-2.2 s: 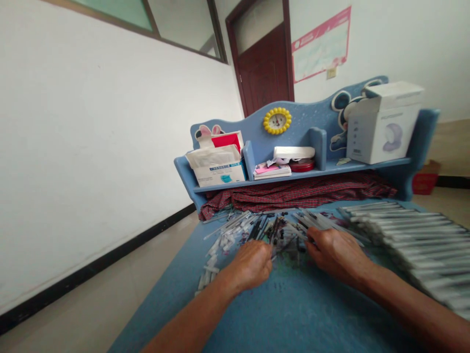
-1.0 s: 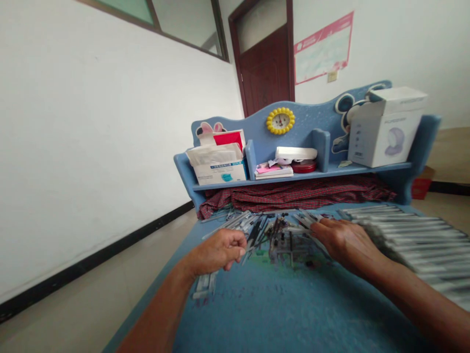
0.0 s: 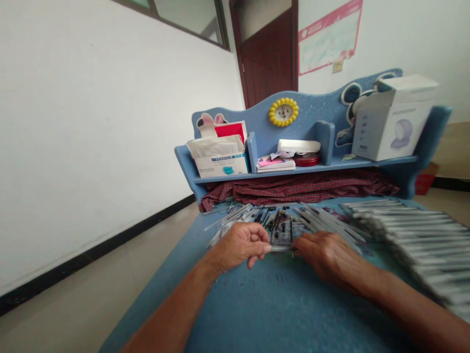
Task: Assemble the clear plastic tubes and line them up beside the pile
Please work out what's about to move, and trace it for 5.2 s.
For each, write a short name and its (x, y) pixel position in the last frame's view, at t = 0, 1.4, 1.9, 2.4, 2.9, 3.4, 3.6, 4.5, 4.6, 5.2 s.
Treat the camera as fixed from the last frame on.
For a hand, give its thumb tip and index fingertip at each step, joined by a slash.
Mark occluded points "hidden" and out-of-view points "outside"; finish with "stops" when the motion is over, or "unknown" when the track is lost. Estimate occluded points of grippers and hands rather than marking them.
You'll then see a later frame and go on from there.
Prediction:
clear plastic pen tube: (288, 249) (303, 219) (293, 233) (296, 231) (295, 233) (294, 236) (295, 236) stops
left hand: (270, 247)/(265, 246) (287, 229)/(284, 228) (277, 221)/(275, 224) (277, 221)/(277, 224) (279, 223)/(278, 226) (281, 228)/(278, 230) (281, 229)/(278, 232) (283, 229)/(279, 234) (283, 230)/(278, 235) (282, 223)/(276, 236)
right hand: (303, 249)/(305, 259) (313, 225)/(313, 229) (304, 240)/(304, 243) (306, 238)/(306, 243) (305, 240)/(307, 245) (307, 240)/(309, 246) (308, 240)/(309, 247) (308, 239)/(308, 246) (307, 238)/(307, 246) (306, 238)/(303, 243)

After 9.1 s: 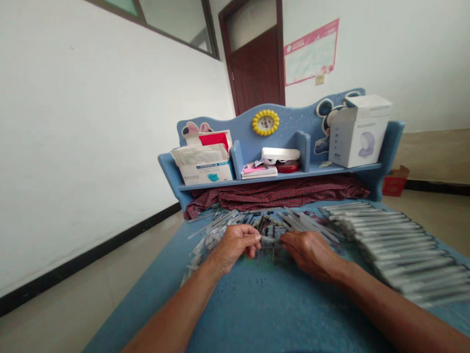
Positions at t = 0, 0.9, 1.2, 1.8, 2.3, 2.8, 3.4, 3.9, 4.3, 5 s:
clear plastic pen tube: (278, 241) (278, 241) (278, 241) (277, 241) (279, 240) (283, 232) (282, 235) (294, 210) (294, 221) (288, 228)
left hand: (263, 237)/(261, 241) (264, 238)/(263, 240) (263, 239)/(263, 239) (262, 240)/(263, 238) (249, 226)/(249, 232) (225, 240)/(225, 244) (213, 249)/(218, 249) (243, 239)/(243, 241) (274, 249)/(275, 248) (274, 255)/(274, 250)
right hand: (287, 245)/(288, 253) (287, 247)/(286, 251) (286, 246)/(285, 251) (286, 245)/(285, 251) (287, 245)/(281, 246) (288, 241)/(284, 239) (287, 243)/(283, 243) (294, 218)/(295, 224) (294, 220)/(295, 223) (288, 229)/(290, 228)

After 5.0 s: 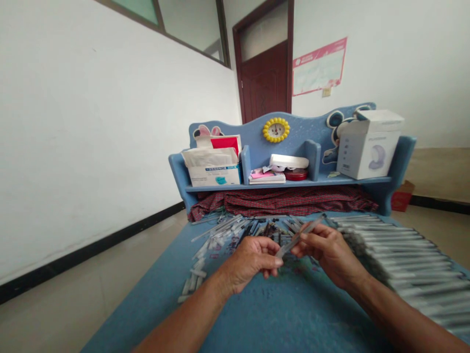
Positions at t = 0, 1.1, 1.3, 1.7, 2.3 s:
clear plastic pen tube: (300, 236) (301, 242) (300, 242) (289, 240) (294, 246)
clear pen cap: (280, 255) (282, 251) (282, 251) (276, 242) (281, 247)
left hand: (285, 264)/(284, 258) (278, 254)/(276, 255) (278, 254)/(276, 255) (275, 244)/(273, 249) (282, 245)/(275, 257)
right hand: (300, 237)/(301, 236) (293, 238)/(295, 243) (292, 239)/(293, 245) (287, 240)/(293, 255) (295, 248)/(290, 248)

